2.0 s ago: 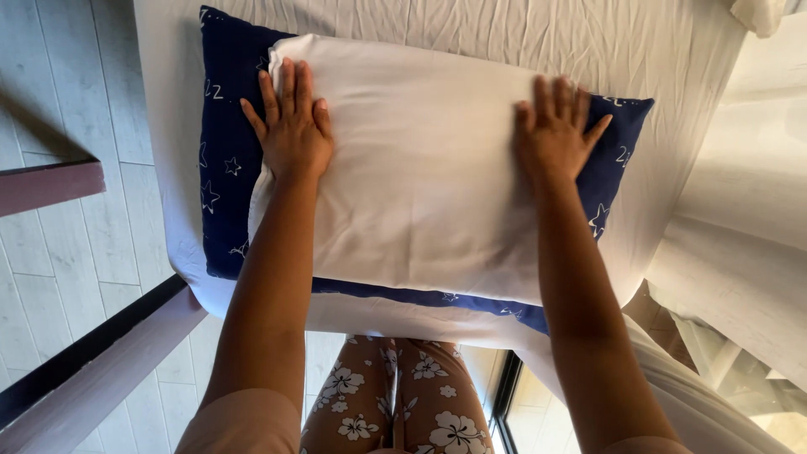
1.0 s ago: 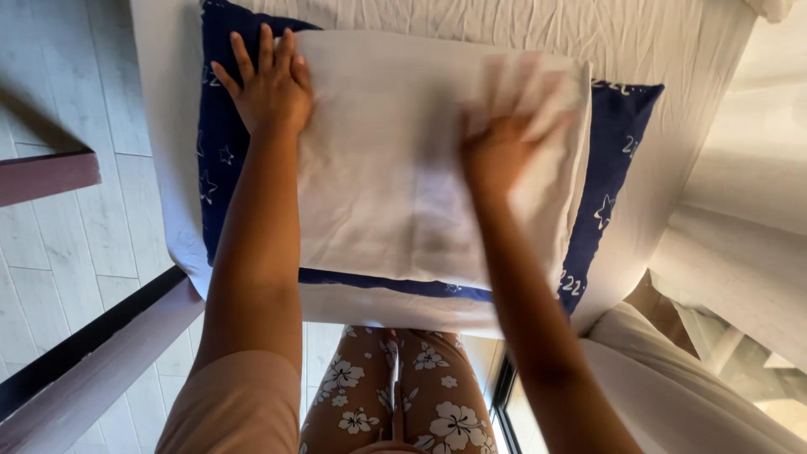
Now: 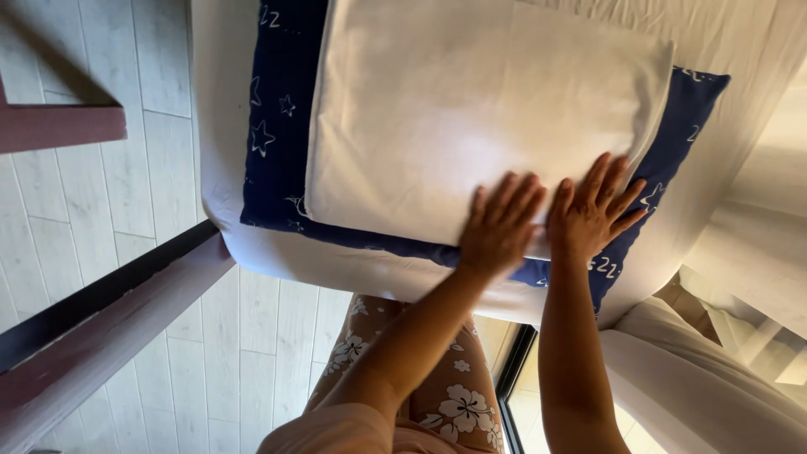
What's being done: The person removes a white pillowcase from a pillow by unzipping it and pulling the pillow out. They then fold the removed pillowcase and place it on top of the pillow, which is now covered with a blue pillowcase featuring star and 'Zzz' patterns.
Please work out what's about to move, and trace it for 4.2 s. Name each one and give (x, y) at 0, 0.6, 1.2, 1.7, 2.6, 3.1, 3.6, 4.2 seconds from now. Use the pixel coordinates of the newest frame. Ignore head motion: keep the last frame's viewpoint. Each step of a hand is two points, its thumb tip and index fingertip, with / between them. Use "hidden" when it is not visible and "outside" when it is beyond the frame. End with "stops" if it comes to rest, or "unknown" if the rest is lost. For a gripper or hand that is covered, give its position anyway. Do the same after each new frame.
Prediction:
white pillowcase: (479, 124) (480, 133) (521, 111) (491, 116) (478, 163) (486, 150) (479, 146) (479, 146)
left hand: (534, 218)/(538, 181) (296, 105)/(299, 99) outside (290, 154)/(284, 126) (319, 85)/(314, 82) (338, 46)/(317, 32) (550, 168)/(560, 123) (346, 84)/(335, 47)
right hand: (567, 178)/(609, 154) (619, 163)/(638, 163) (774, 105)/(784, 95) (654, 234)/(657, 234) (633, 185)/(638, 182) (638, 160)/(664, 151) (582, 152)/(618, 123) (392, 153)/(408, 108)

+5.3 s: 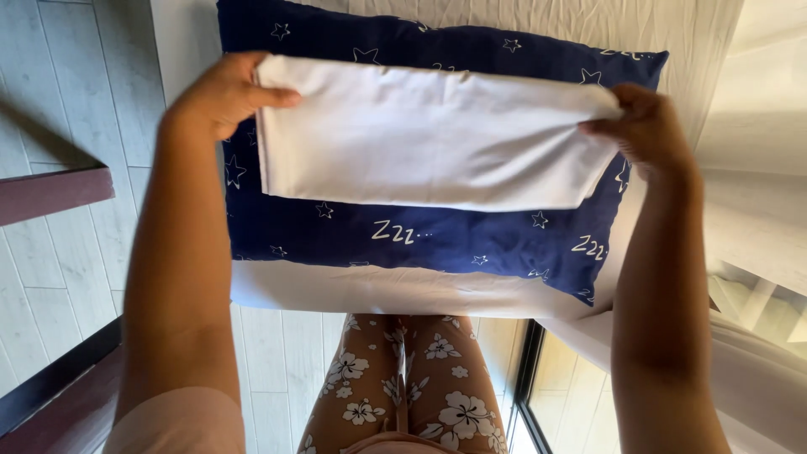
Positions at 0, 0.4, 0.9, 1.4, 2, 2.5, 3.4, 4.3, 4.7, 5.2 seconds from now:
white pillowcase: (431, 139) (432, 96) (419, 147) (419, 147) (419, 147) (419, 147) (419, 147) (417, 151) (460, 141) (492, 163)
left hand: (299, 102)/(297, 74) (247, 128)/(264, 118) (454, 148)/(458, 109) (345, 123)/(327, 89) (310, 125)/(286, 91) (386, 112)/(357, 72) (298, 142)/(275, 110) (288, 142)/(253, 125) (414, 143)/(401, 111) (590, 181)/(565, 125)
right hand: (584, 130)/(593, 105) (632, 157)/(632, 155) (539, 128)/(538, 95) (509, 120)/(540, 88) (364, 138)/(370, 93) (553, 141)/(583, 111) (553, 140)/(583, 106) (438, 139)/(463, 97) (422, 200)/(418, 157) (423, 251)/(432, 217)

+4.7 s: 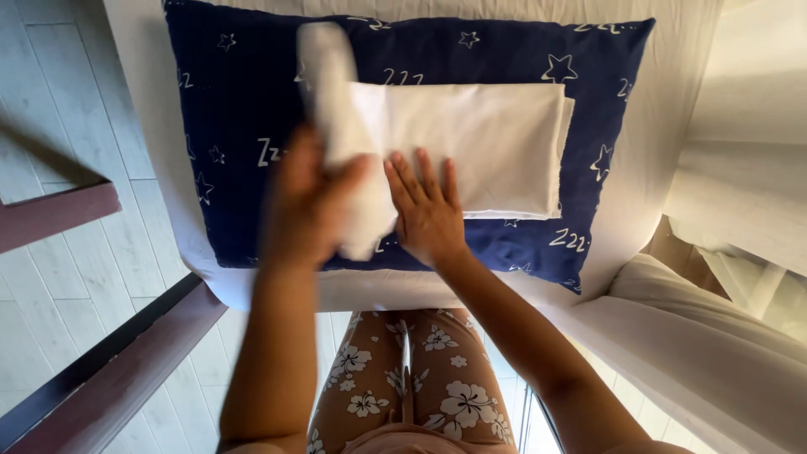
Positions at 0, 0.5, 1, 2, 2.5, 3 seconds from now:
white pillowcase: (422, 146) (475, 154) (477, 150) (460, 147) (481, 199) (471, 165)
blue pillow with stars and Zzz pattern: (401, 146) (401, 146) (401, 146) (399, 140) (400, 169) (388, 167)
left hand: (367, 159)/(354, 123) (574, 169)/(543, 112) (447, 117)/(429, 89) (235, 130)/(194, 135) (196, 201)/(169, 196) (377, 171)/(348, 135)
right hand: (400, 203)/(390, 160) (409, 252)/(414, 217) (475, 231)/(482, 217) (564, 164)/(581, 168) (607, 205)/(605, 216) (441, 161)/(466, 118)

